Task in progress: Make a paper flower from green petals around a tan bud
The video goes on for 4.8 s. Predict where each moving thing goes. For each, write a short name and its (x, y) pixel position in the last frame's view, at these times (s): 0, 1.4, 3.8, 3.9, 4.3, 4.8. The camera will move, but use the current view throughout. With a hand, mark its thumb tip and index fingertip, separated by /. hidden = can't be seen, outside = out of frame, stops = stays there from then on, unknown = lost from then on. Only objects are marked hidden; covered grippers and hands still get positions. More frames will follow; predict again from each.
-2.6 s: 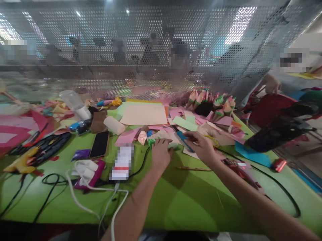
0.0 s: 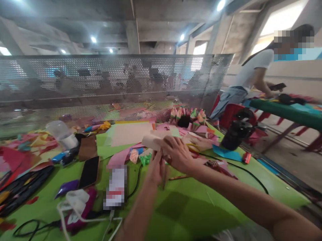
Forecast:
tan tissue roll: (153, 143) (159, 152) (137, 137) stops
tan tissue sheet: hidden (184, 149) (180, 152) (180, 154) (163, 153) (153, 150)
left hand: (161, 147)/(162, 143) (160, 148)/(160, 149) (181, 156)/(181, 157) unknown
right hand: (164, 156)/(156, 140) (195, 128)/(196, 123) (181, 157)/(176, 145) (181, 158)/(179, 156) (214, 134)/(216, 148) (164, 148)/(163, 140)

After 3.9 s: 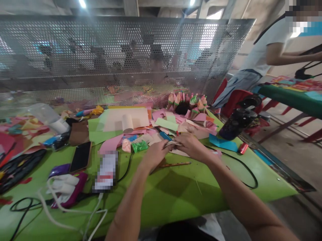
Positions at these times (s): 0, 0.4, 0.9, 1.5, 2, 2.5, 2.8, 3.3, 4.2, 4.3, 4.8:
tan tissue sheet: (172, 143) (151, 142) (143, 138) (161, 136) (163, 137) (160, 133) (161, 132) (165, 132) (164, 136) (166, 135) (167, 135)
right hand: (171, 146)/(170, 145) (208, 125)/(209, 139) (156, 136)/(156, 127) (162, 143)/(162, 139) (168, 136)/(170, 129) (175, 131)/(173, 123) (167, 142)/(165, 136) (168, 136)/(171, 136) (168, 136)/(169, 134) (169, 135)/(170, 133) (170, 135)/(170, 126)

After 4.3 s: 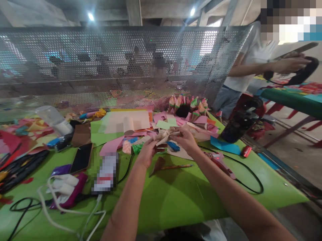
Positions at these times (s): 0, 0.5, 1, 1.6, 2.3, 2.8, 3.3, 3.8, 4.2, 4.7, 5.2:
brown paper cone: (158, 165) (158, 165) (158, 165) (158, 165) (158, 165) (158, 165) (160, 162) (153, 151) (153, 153) (157, 157) (158, 157)
tan tissue sheet: (166, 137) (167, 136) (166, 137) (164, 137) (164, 139) (166, 137) (172, 134) (173, 134) (170, 143) (165, 149) (166, 136)
left hand: (161, 138)/(163, 138) (161, 139)/(161, 137) (161, 141)/(163, 137) (163, 141)/(163, 136) (165, 142)/(166, 138) (165, 142)/(162, 136) (164, 164)/(156, 158) (157, 154)/(155, 154) (163, 160)/(159, 148) (166, 162)/(164, 155) (168, 163)/(163, 161)
right hand: (169, 136)/(171, 135) (170, 136)/(171, 128) (171, 140)/(170, 137) (173, 138)/(170, 139) (168, 142)/(167, 139) (166, 141)/(165, 136) (172, 134)/(173, 133) (172, 136)/(172, 135) (167, 146)/(166, 144) (161, 154)/(157, 156) (162, 150)/(161, 151)

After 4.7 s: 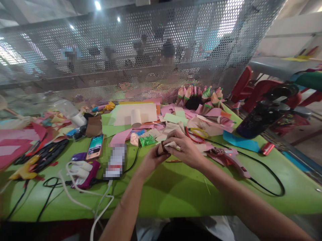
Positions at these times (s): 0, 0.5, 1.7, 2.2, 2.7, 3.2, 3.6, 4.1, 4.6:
brown paper cone: (162, 149) (163, 150) (158, 148) (157, 147) (157, 147) (157, 148) (157, 149) (157, 152) (155, 149)
tan tissue sheet: (171, 142) (173, 130) stops
right hand: (167, 147)/(162, 149) (168, 143)/(167, 144) (164, 147)/(161, 147) (160, 157)/(156, 147) (159, 159)/(159, 156) (158, 157)/(157, 149) (159, 158)/(158, 154) (159, 160)/(155, 157) (162, 155)/(157, 152)

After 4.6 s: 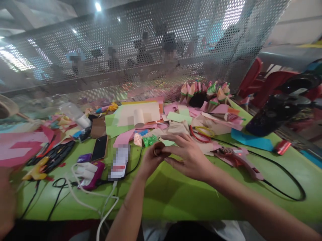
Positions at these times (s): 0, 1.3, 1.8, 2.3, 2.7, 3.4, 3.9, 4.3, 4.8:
brown paper cone: (158, 150) hidden hidden (172, 169) (169, 161) (165, 158) hidden hidden hidden
tan tissue sheet: (178, 128) (178, 128) (178, 128) (178, 128) (178, 128) (170, 132) (162, 145) (169, 150) (164, 139)
right hand: (165, 156)/(160, 153) (141, 159)/(133, 162) (139, 159)/(130, 162) (177, 139)/(176, 138) (181, 134)/(178, 131) (171, 136)/(170, 136) (172, 146)/(173, 132) (176, 141)/(181, 142) (178, 138)/(178, 125)

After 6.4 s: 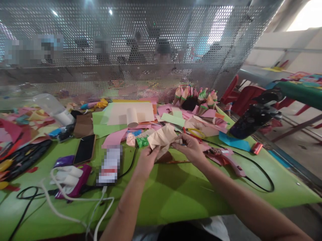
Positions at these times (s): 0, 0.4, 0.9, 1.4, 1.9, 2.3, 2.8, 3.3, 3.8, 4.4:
tan tissue sheet: (163, 139) (164, 137) (164, 136) (165, 142) (160, 140) (159, 140) (164, 141) (164, 143) (164, 145) (167, 146)
left hand: (164, 146)/(163, 140) (162, 147)/(155, 131) (164, 147)/(164, 145) (163, 147)/(155, 144) (161, 146)/(152, 137) (159, 146)/(148, 133) (157, 145)/(149, 131) (161, 147)/(156, 136) (161, 148)/(158, 138) (165, 149)/(166, 146)
right hand: (172, 144)/(174, 144) (172, 142)/(178, 141) (172, 143)/(177, 142) (170, 145)/(175, 140) (172, 144)/(168, 139) (170, 149)/(166, 145) (171, 145)/(174, 144) (171, 150)/(166, 138) (169, 150)/(167, 148) (171, 147)/(171, 136)

